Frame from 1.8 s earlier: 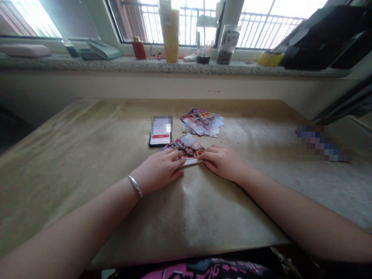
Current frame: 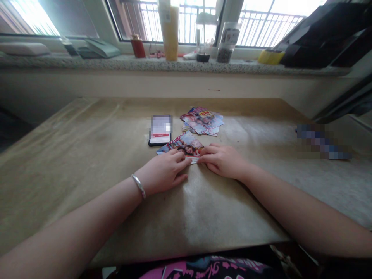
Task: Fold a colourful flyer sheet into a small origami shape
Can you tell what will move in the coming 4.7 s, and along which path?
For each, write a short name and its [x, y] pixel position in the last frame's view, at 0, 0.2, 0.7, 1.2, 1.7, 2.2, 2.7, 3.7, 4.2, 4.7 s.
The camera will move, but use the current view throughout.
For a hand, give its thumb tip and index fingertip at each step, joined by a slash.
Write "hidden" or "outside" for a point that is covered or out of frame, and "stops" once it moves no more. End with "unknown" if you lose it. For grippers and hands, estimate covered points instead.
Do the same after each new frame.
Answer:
left hand: [187, 176]/[192, 162] [187, 176]/[193, 162] [187, 175]/[192, 162] [187, 175]/[192, 162] [187, 175]/[191, 163] [187, 175]/[192, 162] [188, 175]/[192, 162] [188, 173]/[195, 165] [179, 167]/[189, 168] [171, 165]/[182, 172]
right hand: [206, 161]/[198, 164] [206, 161]/[198, 164] [212, 160]/[205, 163] [218, 158]/[211, 162] [224, 156]/[216, 161] [224, 156]/[218, 161] [211, 162]/[203, 164] [208, 163]/[198, 165] stops

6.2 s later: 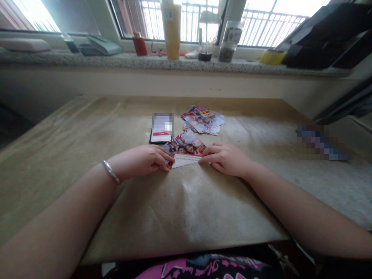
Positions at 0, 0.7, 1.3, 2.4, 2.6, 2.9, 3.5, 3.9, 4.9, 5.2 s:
colourful folded flyer sheet: [186, 149] [194, 145] [196, 144] [197, 146] [197, 146] [198, 145] [202, 151] [203, 160] [197, 154] [203, 141]
left hand: [162, 164]/[168, 175] [187, 171]/[194, 163] [179, 164]/[186, 168] [174, 162]/[184, 164] [175, 163]/[185, 165] [177, 165]/[188, 164] [180, 170]/[191, 165] [183, 172]/[189, 172] [183, 166]/[190, 149] [183, 166]/[193, 152]
right hand: [211, 160]/[199, 164] [205, 163]/[196, 163] [217, 160]/[207, 161] [230, 154]/[223, 159] [230, 154]/[225, 159] [232, 153]/[228, 159] [220, 146]/[213, 146] [215, 150]/[208, 139] [212, 151]/[206, 149] [212, 149]/[208, 141]

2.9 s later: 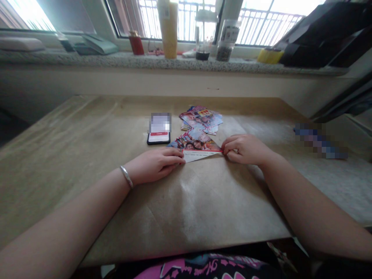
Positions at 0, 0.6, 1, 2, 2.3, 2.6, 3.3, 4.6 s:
colourful folded flyer sheet: [195, 145] [199, 151] [201, 160] [195, 154] [200, 140] [200, 144] [197, 145] [201, 150]
left hand: [175, 165]/[185, 164] [177, 170]/[189, 165] [180, 172]/[187, 173] [180, 167]/[187, 149] [180, 167]/[190, 152] [180, 169]/[189, 155] [181, 172]/[189, 155] [180, 166]/[189, 157]
right hand: [229, 153]/[226, 158] [217, 146]/[211, 146] [212, 150]/[206, 139] [210, 150]/[203, 149] [210, 149]/[205, 140] [207, 159]/[202, 145] [209, 160]/[198, 159] [205, 151]/[208, 151]

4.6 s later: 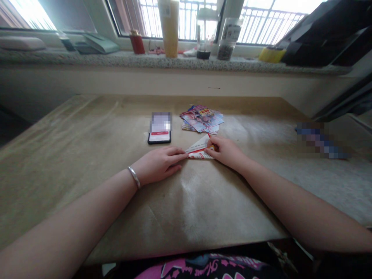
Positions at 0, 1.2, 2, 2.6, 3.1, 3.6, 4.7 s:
colourful folded flyer sheet: [202, 150] [209, 145] [198, 154] stops
left hand: [181, 165]/[190, 157] [184, 177]/[196, 162] [184, 174]/[194, 164] [184, 168]/[193, 164] [185, 168]/[191, 165] [183, 167]/[190, 165] [176, 165]/[184, 167]
right hand: [206, 150]/[209, 151] [197, 157]/[201, 158] stops

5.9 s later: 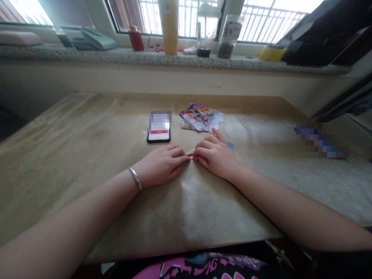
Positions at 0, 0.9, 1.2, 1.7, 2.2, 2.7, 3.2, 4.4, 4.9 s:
colourful folded flyer sheet: [192, 153] [192, 151] [192, 150] [195, 150] [198, 147] [198, 146] [200, 146] [203, 147] [203, 146]
left hand: [183, 166]/[192, 159] [181, 164]/[188, 161] [181, 164]/[187, 161] [182, 165]/[190, 161] [177, 163]/[186, 161] [178, 164]/[185, 163] [180, 165]/[187, 162] [177, 163]/[186, 163] [176, 162]/[187, 163]
right hand: [197, 155]/[194, 157] [194, 160]/[190, 160] [196, 159]/[192, 160] [200, 159]/[197, 160] [203, 158]/[198, 158] [205, 157]/[200, 158] [210, 156]/[205, 158] [223, 154]/[214, 159] [227, 153]/[216, 158]

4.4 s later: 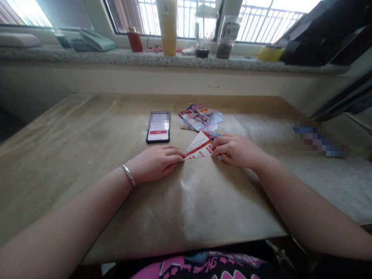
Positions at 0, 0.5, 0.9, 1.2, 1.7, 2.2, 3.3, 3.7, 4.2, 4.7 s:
right hand: [222, 153]/[213, 158] [226, 152]/[215, 158] [229, 151]/[219, 157] [231, 150]/[222, 156] [231, 150]/[225, 157] [209, 157]/[201, 157] [221, 153]/[211, 159] [227, 151]/[219, 158] [228, 150]/[222, 156] [209, 152]/[203, 147]

